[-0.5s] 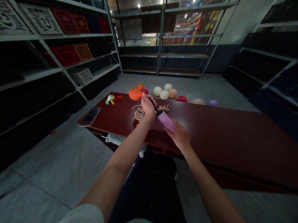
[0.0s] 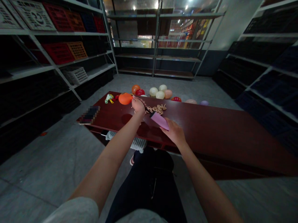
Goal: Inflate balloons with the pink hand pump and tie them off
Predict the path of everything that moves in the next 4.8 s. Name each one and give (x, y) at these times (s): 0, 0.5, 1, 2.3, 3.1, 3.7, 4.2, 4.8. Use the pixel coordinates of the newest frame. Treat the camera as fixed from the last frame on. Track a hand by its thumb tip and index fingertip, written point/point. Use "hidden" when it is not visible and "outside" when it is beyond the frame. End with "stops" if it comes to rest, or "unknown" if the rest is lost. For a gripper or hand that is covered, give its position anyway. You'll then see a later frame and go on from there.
orange balloon with printed picture: (121, 92) (105, 92) (133, 98) (123, 97) (99, 80) (168, 62) (188, 80) (153, 41)
pink hand pump: (158, 120) (155, 119) (159, 117) (157, 118) (150, 117) (163, 112) (166, 116) (166, 115)
right hand: (162, 127)/(164, 119) (160, 128)/(160, 119) (162, 125)/(163, 117) (161, 126)/(162, 118) (156, 127)/(156, 118) (160, 119)/(159, 118) (163, 117)/(162, 118) (164, 122)/(164, 123)

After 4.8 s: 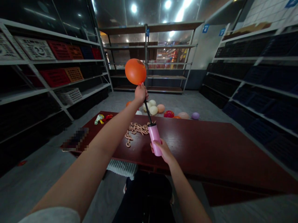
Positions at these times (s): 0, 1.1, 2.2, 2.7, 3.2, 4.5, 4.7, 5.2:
orange balloon with printed picture: (136, 71) (120, 98) (106, 102) (93, 101) (107, 101) (93, 112) (108, 114) (111, 109)
pink hand pump: (154, 134) (152, 138) (144, 133) (152, 142) (147, 141) (148, 137) stops
left hand: (143, 84)/(145, 90) (127, 99)/(130, 103) (119, 105)/(122, 109) (109, 102)/(114, 105) (122, 104)/(126, 110) (113, 113)/(117, 116) (126, 116)/(130, 119) (127, 115)/(132, 118)
right hand: (153, 142)/(153, 143) (152, 144)/(151, 147) (143, 143)/(147, 133) (153, 152)/(156, 145) (145, 145)/(148, 145) (152, 143)/(155, 135) stops

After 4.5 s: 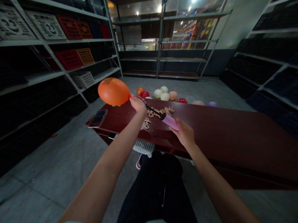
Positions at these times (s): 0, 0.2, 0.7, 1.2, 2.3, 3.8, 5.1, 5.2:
orange balloon with printed picture: (114, 92) (128, 95) (131, 90) (109, 83) (117, 83) (114, 85) (117, 89) (112, 88)
left hand: (132, 94)/(137, 97) (145, 97)/(150, 101) (146, 97)/(151, 100) (126, 89)/(130, 92) (132, 90)/(137, 93) (131, 91)/(135, 95) (134, 97)/(137, 100) (127, 95)/(131, 98)
right hand: (171, 127)/(174, 119) (172, 126)/(175, 119) (170, 126)/(173, 119) (168, 127)/(171, 120) (167, 128)/(171, 120) stops

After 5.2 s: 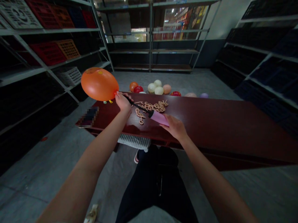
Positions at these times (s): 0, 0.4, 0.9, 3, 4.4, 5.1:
orange balloon with printed picture: (100, 84) (99, 76) (133, 71) (112, 75) (112, 74) (124, 82)
pink hand pump: (157, 117) (161, 113) (163, 111) (166, 83) (167, 84) (157, 85)
left hand: (118, 90)/(122, 94) (120, 81)/(126, 85) (147, 88)/(152, 93) (122, 69)/(127, 73) (124, 70)/(126, 75) (136, 76)/(137, 80)
right hand: (160, 124)/(162, 115) (163, 120)/(166, 113) (164, 118)/(168, 111) (171, 90)/(172, 87) (173, 90)/(173, 85) (162, 90)/(163, 86)

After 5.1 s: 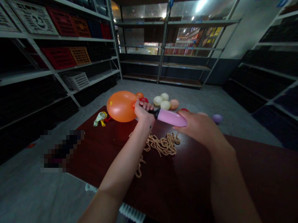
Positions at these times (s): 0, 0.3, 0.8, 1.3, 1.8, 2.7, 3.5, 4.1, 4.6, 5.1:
orange balloon with printed picture: (122, 107) (113, 106) (103, 101) (121, 102) (98, 101) (129, 102) (107, 107) (117, 99) (104, 97) (117, 103)
pink hand pump: (169, 117) (179, 122) (180, 119) (169, 119) (185, 122) (179, 120) (189, 120) (169, 119) (191, 127) (181, 121)
left hand: (140, 99)/(141, 106) (133, 96)/(134, 104) (125, 93)/(129, 102) (138, 96)/(141, 104) (120, 88)/(123, 101) (145, 95)/(153, 108) (130, 92)/(137, 103) (137, 91)/(142, 104) (121, 85)/(128, 100) (138, 92)/(144, 105)
right hand: (176, 126)/(177, 118) (185, 131)/(184, 123) (187, 128)/(186, 122) (172, 127)/(174, 120) (191, 130)/(189, 124) (182, 129)/(182, 122) (193, 128)/(194, 121) (173, 127)/(178, 122) (195, 138)/(193, 131) (184, 131)/(187, 121)

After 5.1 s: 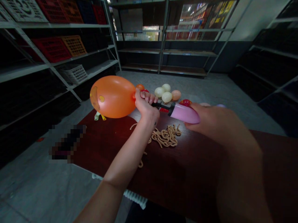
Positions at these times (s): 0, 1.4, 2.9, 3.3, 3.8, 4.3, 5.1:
orange balloon with printed picture: (114, 97) (110, 98) (114, 102) (124, 91) (108, 92) (113, 102) (102, 87)
pink hand pump: (182, 113) (186, 115) (186, 114) (173, 112) (192, 119) (197, 115) (179, 112)
left hand: (135, 83)/(143, 97) (134, 84)/(143, 99) (138, 87)/(143, 99) (142, 84)/(146, 99) (135, 82)/(136, 96) (136, 87)/(140, 99) (135, 86)/(138, 97)

